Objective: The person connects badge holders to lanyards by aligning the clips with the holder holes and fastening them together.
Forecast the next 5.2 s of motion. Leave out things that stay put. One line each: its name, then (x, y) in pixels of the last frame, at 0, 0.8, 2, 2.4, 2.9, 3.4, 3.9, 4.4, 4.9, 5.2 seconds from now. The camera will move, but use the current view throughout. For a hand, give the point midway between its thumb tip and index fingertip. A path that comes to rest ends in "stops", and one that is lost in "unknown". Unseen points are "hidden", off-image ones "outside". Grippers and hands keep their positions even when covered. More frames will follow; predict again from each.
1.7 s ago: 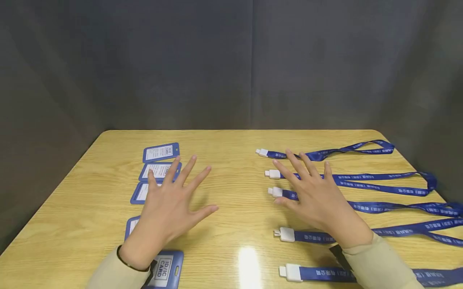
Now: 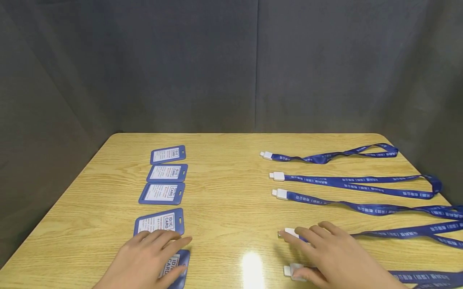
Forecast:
blue ID badge holder: (166, 270) (164, 271) (172, 270) (176, 269) (178, 268) (178, 268) (178, 268) (179, 267) stops
blue lanyard with white clip: (394, 278) (395, 279) (376, 273) (367, 271) (354, 268) (341, 264) (333, 263) (327, 262) stops
left hand: (193, 247) (184, 259) (195, 262) (199, 261) (200, 260) stops
right hand: (283, 246) (290, 267) (275, 259) (268, 256) (257, 257) (245, 257) (230, 254) (224, 254) stops

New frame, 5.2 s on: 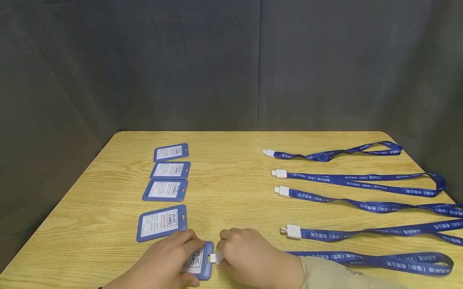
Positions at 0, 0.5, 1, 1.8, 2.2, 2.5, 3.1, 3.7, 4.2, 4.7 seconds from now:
left hand: (206, 258) (208, 255) (210, 255) (209, 252) (203, 241) (196, 233) (185, 222) (178, 210) (176, 213) (176, 216)
right hand: (226, 253) (221, 253) (219, 250) (220, 255) (229, 245) (241, 239) (266, 228) (290, 227) (302, 228) (304, 233)

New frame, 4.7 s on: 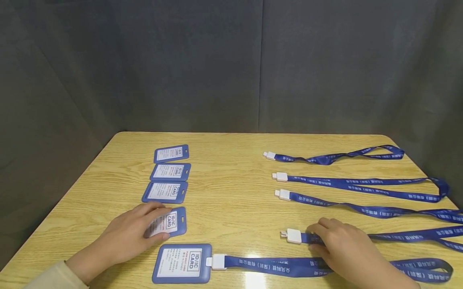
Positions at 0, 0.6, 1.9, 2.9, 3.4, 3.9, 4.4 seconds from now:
blue ID badge holder: (162, 223) (162, 223) (163, 223) (174, 220) (180, 220) stops
blue lanyard with white clip: (392, 237) (391, 236) (375, 233) (346, 226) (332, 221) (322, 219) (315, 217)
left hand: (175, 218) (176, 218) (176, 219) (188, 216) (193, 215) stops
right hand: (304, 236) (295, 232) (271, 224) (245, 217) (234, 215) (224, 212) (217, 213)

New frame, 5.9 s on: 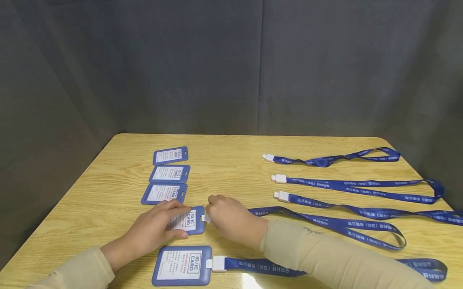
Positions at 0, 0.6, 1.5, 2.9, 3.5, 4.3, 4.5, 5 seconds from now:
left hand: (194, 218) (194, 218) (194, 218) (189, 198) (178, 192) (173, 191) (174, 192) (177, 191)
right hand: (216, 214) (214, 214) (213, 213) (229, 198) (256, 192) (283, 191) (289, 191) (290, 195)

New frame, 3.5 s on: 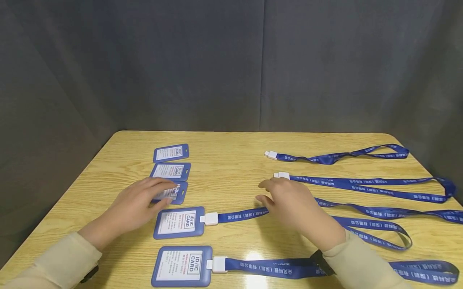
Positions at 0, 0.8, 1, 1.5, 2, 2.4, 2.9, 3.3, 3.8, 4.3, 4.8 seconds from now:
blue ID badge holder: (165, 193) (165, 193) (165, 193) (165, 193) (165, 193) (167, 193) (173, 193) (178, 192) (184, 192) (185, 192) hidden
blue lanyard with white clip: (382, 213) (382, 213) (382, 213) (382, 213) (382, 213) (382, 213) (382, 213) (382, 213) (382, 213) (378, 212) (362, 206)
left hand: (179, 190) (174, 190) (174, 191) (178, 190) (180, 189) (182, 189) (188, 189) (193, 189) (199, 189) (199, 189) unknown
right hand: (258, 191) (286, 190) (292, 189) (293, 194) (286, 195) (287, 197) (287, 197) (287, 197) (287, 197) (281, 197) (264, 191)

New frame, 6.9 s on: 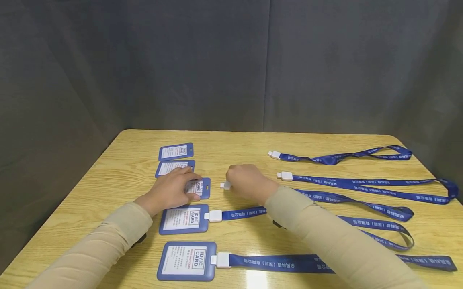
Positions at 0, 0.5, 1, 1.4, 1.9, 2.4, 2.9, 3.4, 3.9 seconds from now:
blue lanyard with white clip: (318, 197) (311, 195) (306, 194) stops
right hand: (233, 183) (227, 184) (220, 185) stops

